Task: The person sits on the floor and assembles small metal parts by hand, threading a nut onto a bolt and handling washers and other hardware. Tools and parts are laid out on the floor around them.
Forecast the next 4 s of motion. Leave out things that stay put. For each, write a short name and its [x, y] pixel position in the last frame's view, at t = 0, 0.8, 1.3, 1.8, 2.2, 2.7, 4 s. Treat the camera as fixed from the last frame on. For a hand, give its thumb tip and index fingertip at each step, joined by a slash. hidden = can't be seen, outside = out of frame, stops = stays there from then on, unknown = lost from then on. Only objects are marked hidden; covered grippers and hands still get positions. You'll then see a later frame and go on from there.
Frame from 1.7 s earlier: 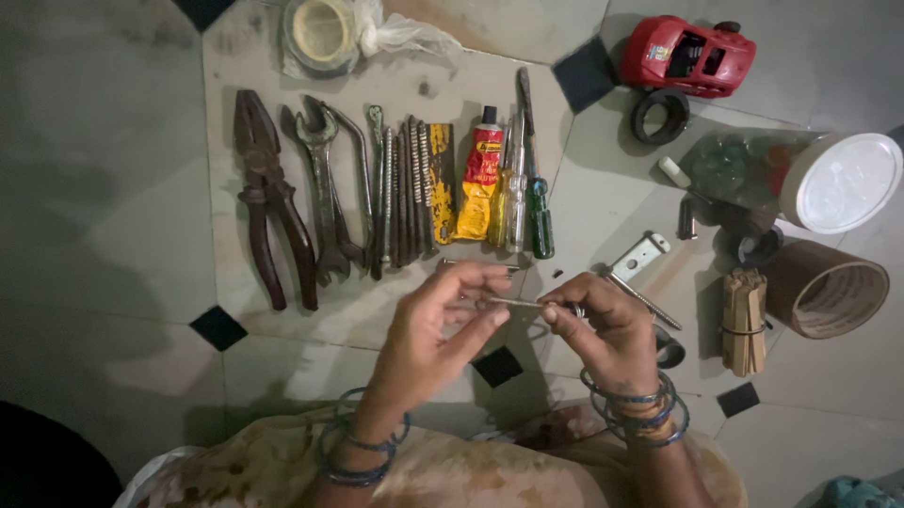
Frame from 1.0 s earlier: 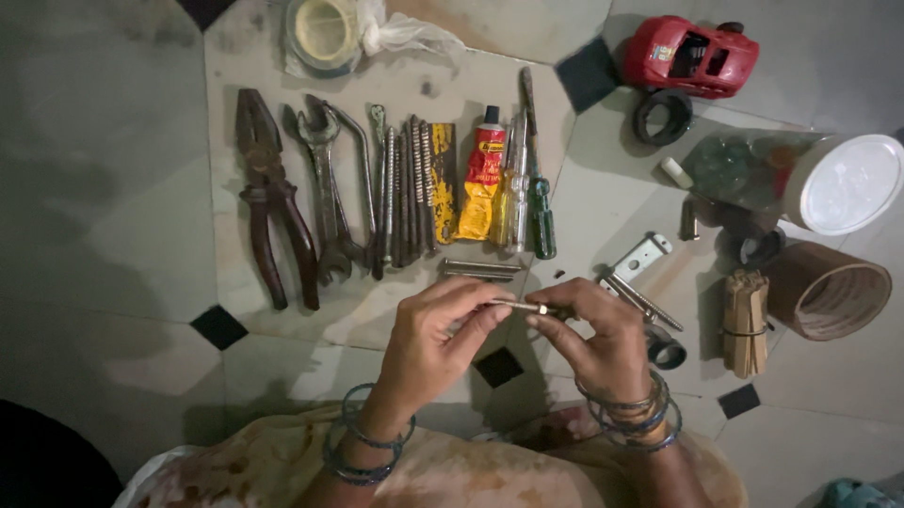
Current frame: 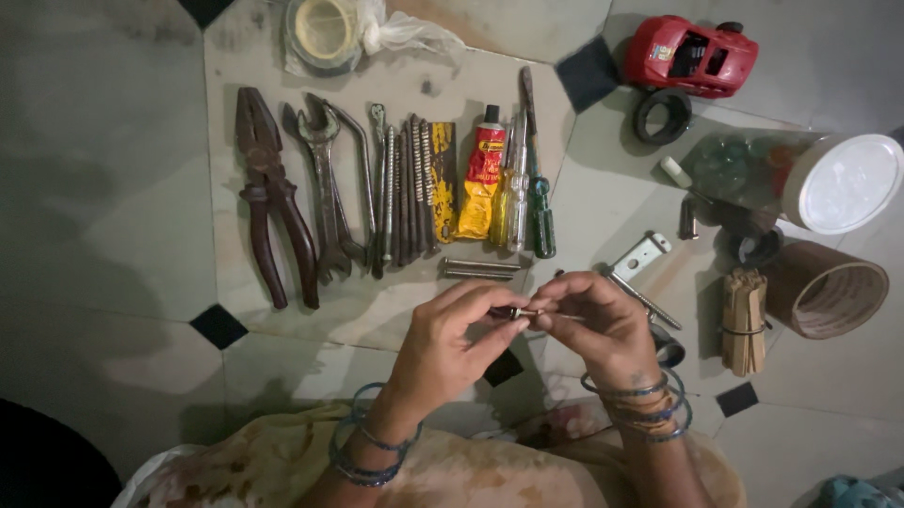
small hex nut: [514, 312] [533, 310] [531, 314] [530, 318] [528, 321] [531, 313] [524, 309]
left hand: [520, 325]/[521, 297] [512, 318]/[514, 293] [511, 324]/[512, 305] [510, 316]/[503, 309] [510, 314]/[501, 308] [519, 323]/[524, 299] [514, 313]/[506, 303]
right hand: [548, 321]/[547, 296] [530, 325]/[533, 309] [536, 318]/[526, 312] [534, 324]/[522, 312] [533, 310]/[515, 300] [533, 326]/[533, 303] [541, 328]/[537, 317]

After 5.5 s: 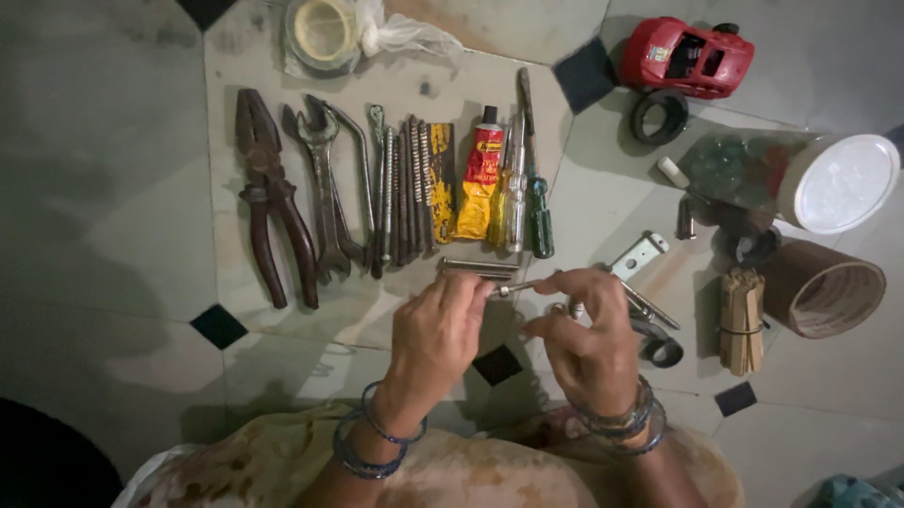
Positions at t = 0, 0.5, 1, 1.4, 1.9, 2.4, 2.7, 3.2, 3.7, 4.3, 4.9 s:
steel bolt: [508, 289] [510, 287] [512, 294] [518, 304] [525, 309] [540, 306] [540, 308] [524, 305] [525, 306] [522, 303] [513, 296]
small hex nut: [503, 291] [507, 292] [512, 294] [516, 304] hidden hidden hidden [540, 305] [538, 306] [537, 303] [530, 293]
left hand: [487, 290]/[475, 287] [488, 290]/[477, 290] [491, 291]/[476, 295] [514, 310]/[502, 299] [506, 301]/[500, 301] [521, 319]/[508, 302] [518, 318]/[511, 302] [516, 316]/[508, 299] [514, 313]/[499, 305] [512, 312]/[495, 304] [503, 298]/[487, 296]
right hand: [552, 324]/[528, 321] [550, 320]/[522, 291] [548, 313]/[529, 295] [525, 316]/[528, 299] [529, 318]/[534, 303] [542, 314]/[543, 297] [540, 316]/[541, 300] [545, 326]/[541, 320] [542, 320]/[540, 320] [566, 313]/[557, 295] [577, 316]/[545, 312]

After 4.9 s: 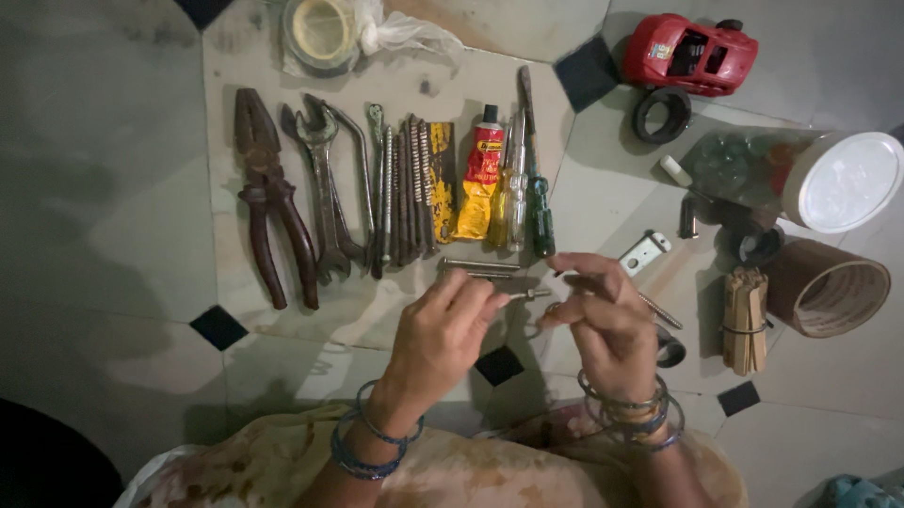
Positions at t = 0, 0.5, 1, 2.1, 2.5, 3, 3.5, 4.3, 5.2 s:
steel bolt: [514, 296] [510, 290] [505, 287] [503, 284] [503, 284] [503, 284] [511, 295] [501, 271] [518, 288]
left hand: [504, 299]/[488, 296] [493, 294]/[480, 291] [492, 291]/[479, 289] [485, 288]/[474, 285] [486, 288]/[473, 286] [487, 287]/[474, 285] [497, 294]/[482, 291] [471, 274]/[473, 285] [487, 293]/[498, 271]
right hand: [579, 317]/[546, 313] [578, 305]/[549, 269] [569, 297]/[542, 299] [567, 303]/[539, 300] [575, 296]/[554, 273] [573, 299]/[549, 287] [548, 310]/[547, 296] [531, 308]/[527, 292] [552, 305]/[544, 282]

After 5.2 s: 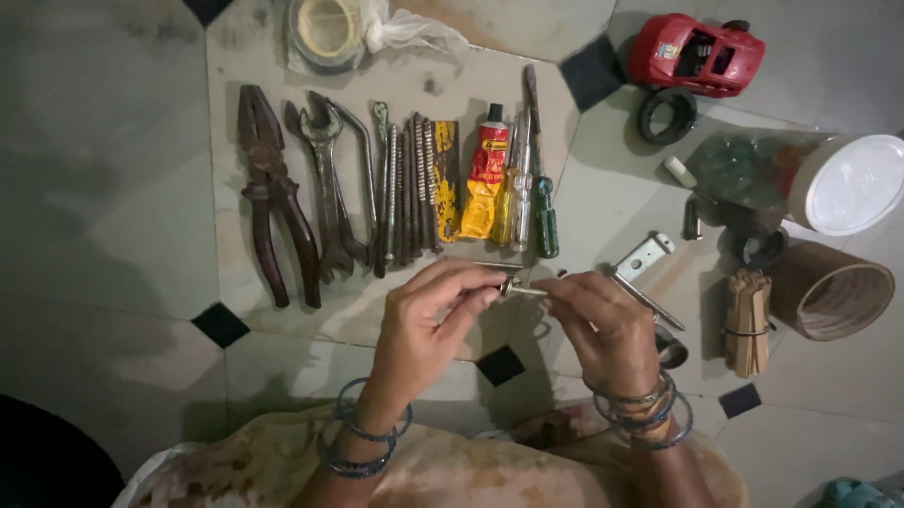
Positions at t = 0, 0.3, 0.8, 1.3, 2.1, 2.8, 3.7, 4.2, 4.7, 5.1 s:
steel bolt: [520, 289] [519, 294] [520, 301] [511, 306] [489, 260] [487, 254] stops
metal washer: [510, 285] [506, 290] [524, 301] [534, 310] [521, 312] hidden [490, 302] hidden hidden hidden
steel bolt with nut and washers: [632, 295] [632, 295] [632, 295] [632, 295] [632, 295] [632, 295] [647, 297] [580, 295] [541, 307] [548, 313]
left hand: [489, 294]/[499, 272] [492, 299]/[500, 277] [510, 309]/[513, 292] [496, 310]/[502, 296] [469, 273]/[472, 257] [452, 282]/[468, 252] [465, 274]/[471, 251] [516, 321]/[521, 287] [517, 323]/[521, 293] [519, 325]/[522, 304]
right hand: [554, 306]/[546, 283] [552, 309]/[540, 284] [532, 317]/[529, 286] [531, 321]/[534, 301] [525, 318]/[519, 290] [514, 342]/[498, 312] [630, 289]/[639, 276] [600, 290]/[607, 274] [546, 318]/[538, 300] [540, 320]/[537, 309]

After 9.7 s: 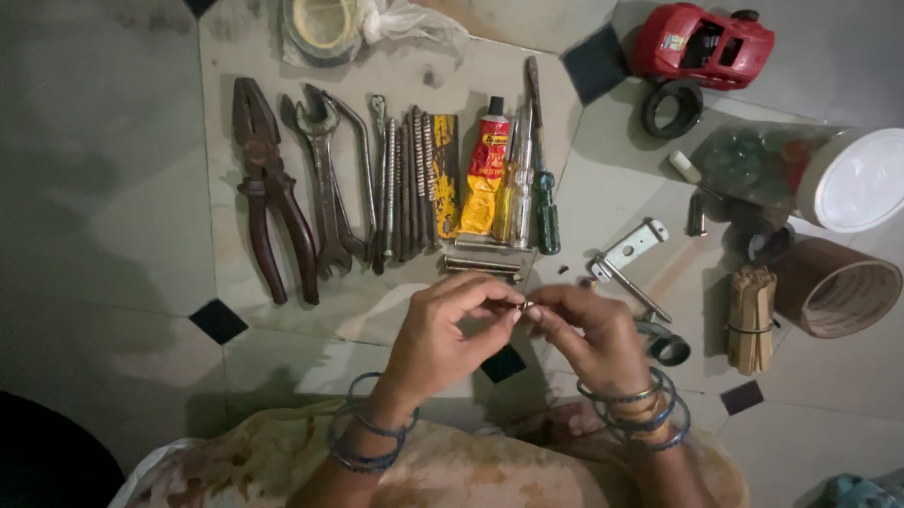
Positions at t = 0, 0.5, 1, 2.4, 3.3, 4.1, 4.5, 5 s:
steel bolt with nut and washers: [533, 306] [528, 310] [547, 299] [546, 306] [557, 304] [536, 300] [531, 308] [526, 309]
right hand: [536, 317]/[529, 296] [536, 315]/[532, 297] [549, 314]/[556, 274] [558, 315]/[572, 271] [550, 314]/[563, 284] [539, 312]/[541, 290] [542, 317]/[545, 307] [537, 317]/[540, 301]

